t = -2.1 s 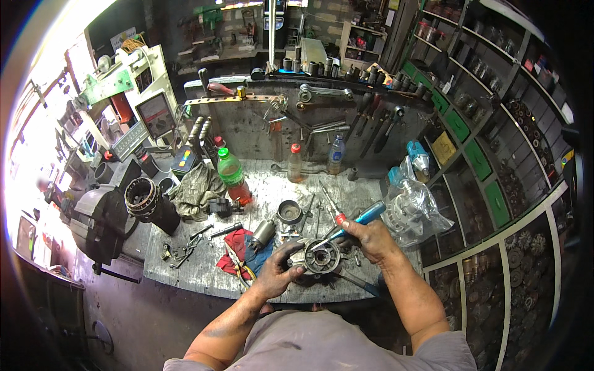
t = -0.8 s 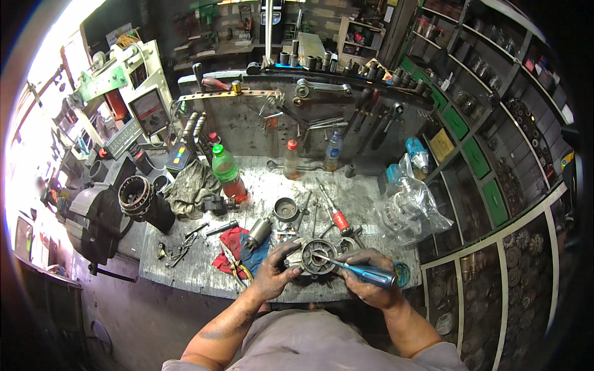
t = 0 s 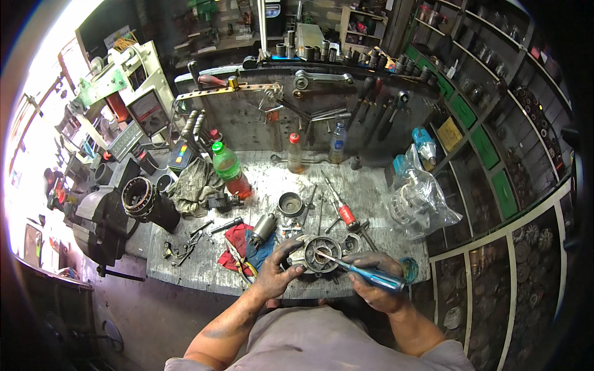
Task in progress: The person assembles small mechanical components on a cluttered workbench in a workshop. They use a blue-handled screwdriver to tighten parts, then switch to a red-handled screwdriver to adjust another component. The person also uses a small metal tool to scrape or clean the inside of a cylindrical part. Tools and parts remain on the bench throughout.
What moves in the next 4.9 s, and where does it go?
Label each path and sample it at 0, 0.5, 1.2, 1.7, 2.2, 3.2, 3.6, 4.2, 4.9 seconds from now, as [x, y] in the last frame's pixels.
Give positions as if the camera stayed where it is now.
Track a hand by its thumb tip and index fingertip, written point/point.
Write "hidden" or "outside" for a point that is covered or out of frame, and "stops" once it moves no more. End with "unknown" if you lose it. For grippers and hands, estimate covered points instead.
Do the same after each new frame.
blue-handled screwdriver: [364, 273] [363, 244] [369, 269] [355, 299] [358, 222] [335, 295] [344, 275] [352, 278] [348, 287]
left hand: [304, 270]/[299, 244] [304, 270]/[299, 243] [304, 269]/[300, 244] [303, 269]/[298, 243] [303, 268]/[298, 242] [306, 259]/[303, 238] [303, 259]/[304, 244] [302, 262]/[305, 251] [302, 268]/[305, 260]
right hand: [348, 275]/[355, 264] [352, 247]/[354, 241] [358, 278]/[352, 267] [344, 301]/[332, 291] [350, 230]/[339, 226] [329, 293]/[331, 280] [338, 281]/[335, 267] [349, 283]/[349, 271] [341, 289]/[342, 284]

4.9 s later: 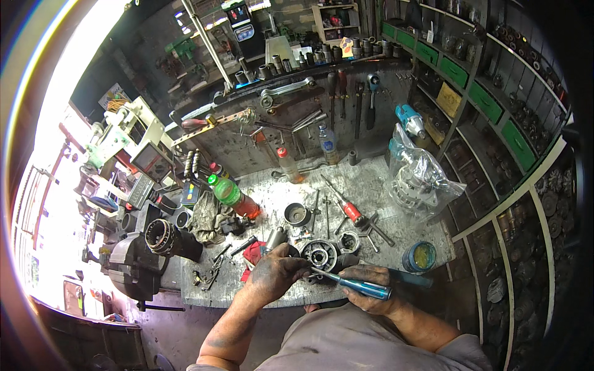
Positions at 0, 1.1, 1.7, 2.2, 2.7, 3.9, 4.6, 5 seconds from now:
blue-handled screwdriver: [355, 285] [396, 262] [351, 197] [354, 169] stops
metal starter motor housing: [317, 265] [313, 267] [311, 264] [311, 261] [327, 263] [330, 265] [326, 270] [322, 266]
round ribbed metal cover: [318, 256] [316, 260] [305, 252] [309, 247] [328, 254] hidden hidden hidden
metal T-handle socket wrench: [380, 231] [380, 231] [371, 222] [375, 217] [376, 251] hidden [324, 263] [331, 257]
left hand: [306, 272]/[308, 264] [287, 223]/[289, 216] [328, 268]/[297, 233] [299, 288]/[297, 236] [312, 278]/[325, 234] [324, 259]/[316, 232] [327, 277]/[326, 255] [322, 262]/[317, 237]
right hand: [344, 288]/[343, 282] [386, 261]/[388, 250] [367, 239]/[360, 230] [368, 225]/[372, 222] [379, 244]/[369, 234] [315, 260]/[305, 241] [325, 279]/[326, 275] [314, 266]/[317, 259]

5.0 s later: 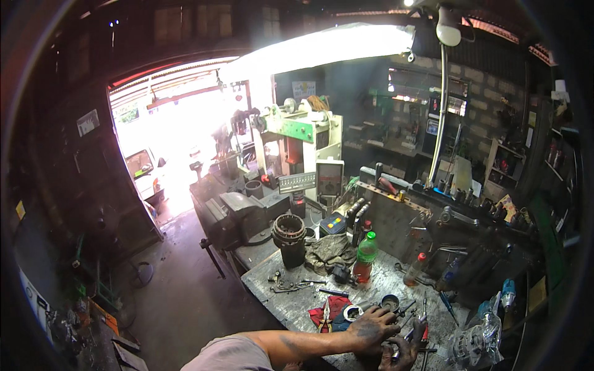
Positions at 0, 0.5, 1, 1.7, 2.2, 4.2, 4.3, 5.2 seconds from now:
metal T-handle socket wrench: [401, 347] [410, 327] [418, 321] [416, 329] [414, 334] [408, 333] [411, 333] [414, 328]
left hand: [383, 347]/[397, 329] [397, 341]/[403, 333] [402, 342]/[406, 335] [407, 340]/[411, 333] [407, 341]/[410, 332] [400, 342]/[403, 334] [400, 342]/[404, 333] [405, 341]/[408, 331]
right hand: [387, 344]/[391, 341] [402, 331]/[406, 322] [427, 311]/[417, 316] [412, 336]/[416, 326] [416, 339]/[413, 334] [414, 338]/[430, 327] [413, 335]/[431, 326] [413, 327]/[416, 316]

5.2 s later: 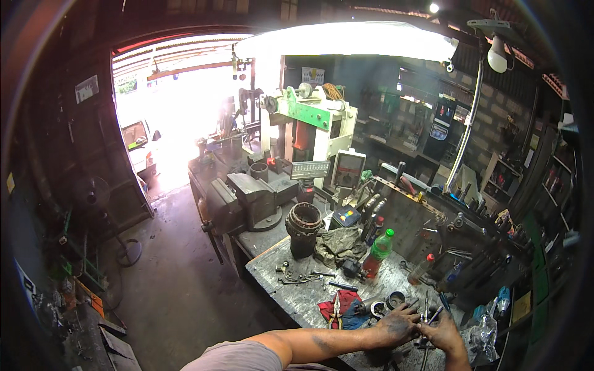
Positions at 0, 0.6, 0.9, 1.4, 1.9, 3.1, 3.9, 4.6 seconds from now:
metal starter motor housing: [382, 352] [382, 352] [383, 352] [382, 351] [382, 350] [389, 346] stops
metal T-handle socket wrench: [424, 325] [429, 328] [426, 332] [428, 325] [424, 332] [420, 318] [426, 310] [432, 322]
left hand: [415, 337]/[417, 328] [416, 336]/[421, 329] [417, 337]/[420, 329] [417, 338]/[420, 332] [411, 338]/[414, 330] [405, 337]/[412, 328] [396, 332]/[402, 320] [388, 331]/[402, 322]
right hand: [424, 323]/[426, 314] [437, 319]/[430, 315] [427, 332]/[430, 329] [441, 317]/[432, 313] [419, 336]/[421, 322] [412, 340]/[412, 328] [404, 328]/[405, 322] [430, 324]/[433, 318]

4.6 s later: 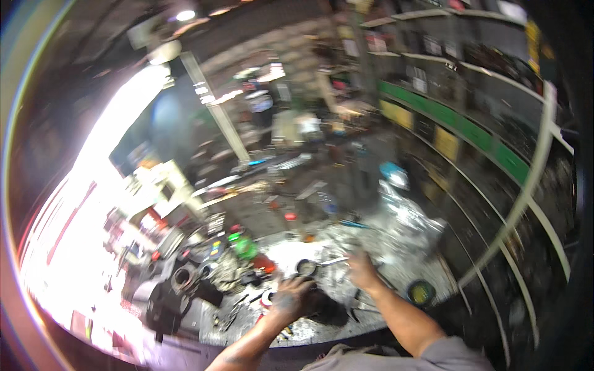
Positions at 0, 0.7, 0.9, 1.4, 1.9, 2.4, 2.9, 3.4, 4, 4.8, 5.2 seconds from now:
metal starter motor housing: [323, 308] [325, 309] [322, 309] [315, 310] [319, 313] [318, 312] [320, 314] [314, 310] [319, 309] [315, 307] [307, 301]
round ribbed metal cover: hidden hidden hidden hidden hidden hidden hidden [313, 295] [315, 295] [313, 294] [270, 271]
metal T-handle socket wrench: [338, 261] [340, 269] [340, 271] [341, 277] [344, 267] [348, 268] [347, 271] [339, 285] [377, 271] stops
left hand: [311, 299]/[313, 284] [330, 286]/[329, 279] [333, 286]/[331, 279] [323, 299]/[314, 271] [325, 301]/[319, 272] [327, 300]/[318, 269] [327, 302]/[318, 270] [324, 304]/[314, 275] [322, 306]/[312, 275] [319, 307]/[309, 275] [269, 269]/[274, 259]
right hand: [345, 260]/[341, 254] [366, 268]/[365, 257] [354, 277]/[351, 262] [330, 287]/[331, 279] [338, 279]/[339, 277] [339, 280]/[339, 276] [333, 286]/[334, 280] [331, 291]/[333, 281] [319, 291]/[322, 284] [327, 278]/[322, 271] [353, 284]/[353, 280]

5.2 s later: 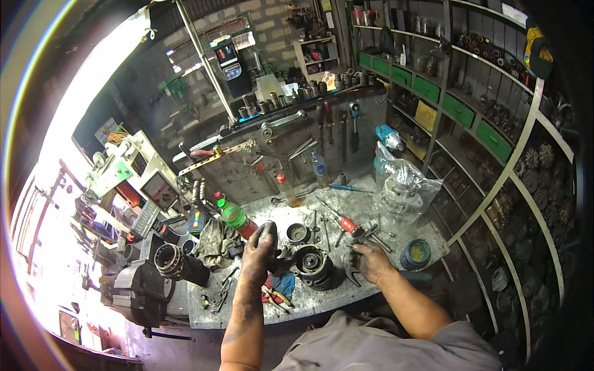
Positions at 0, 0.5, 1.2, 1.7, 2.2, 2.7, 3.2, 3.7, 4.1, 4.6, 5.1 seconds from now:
round ribbed metal cover: [267, 237] [255, 234] [297, 225] [321, 221] stops
small dark metal ring: hidden hidden hidden hidden hidden [314, 262] [329, 237] hidden hidden hidden hidden
left hand: [267, 235]/[269, 225] [233, 231]/[259, 219] [306, 233]/[296, 217] [322, 236]/[321, 212] [241, 283]/[237, 279] [246, 317]/[244, 315] [255, 311]/[253, 308] [273, 293]/[265, 286] [270, 296]/[266, 291] [265, 298]/[263, 293] [299, 302]/[281, 287]
right hand: [354, 246]/[352, 242] [361, 246]/[359, 242] [337, 257]/[337, 245] [365, 273]/[365, 263] [319, 267]/[314, 256] [324, 268]/[316, 257] [332, 244]/[326, 230] [294, 268]/[279, 260] [295, 271]/[283, 267] [313, 218]/[311, 212] [318, 239]/[313, 235]

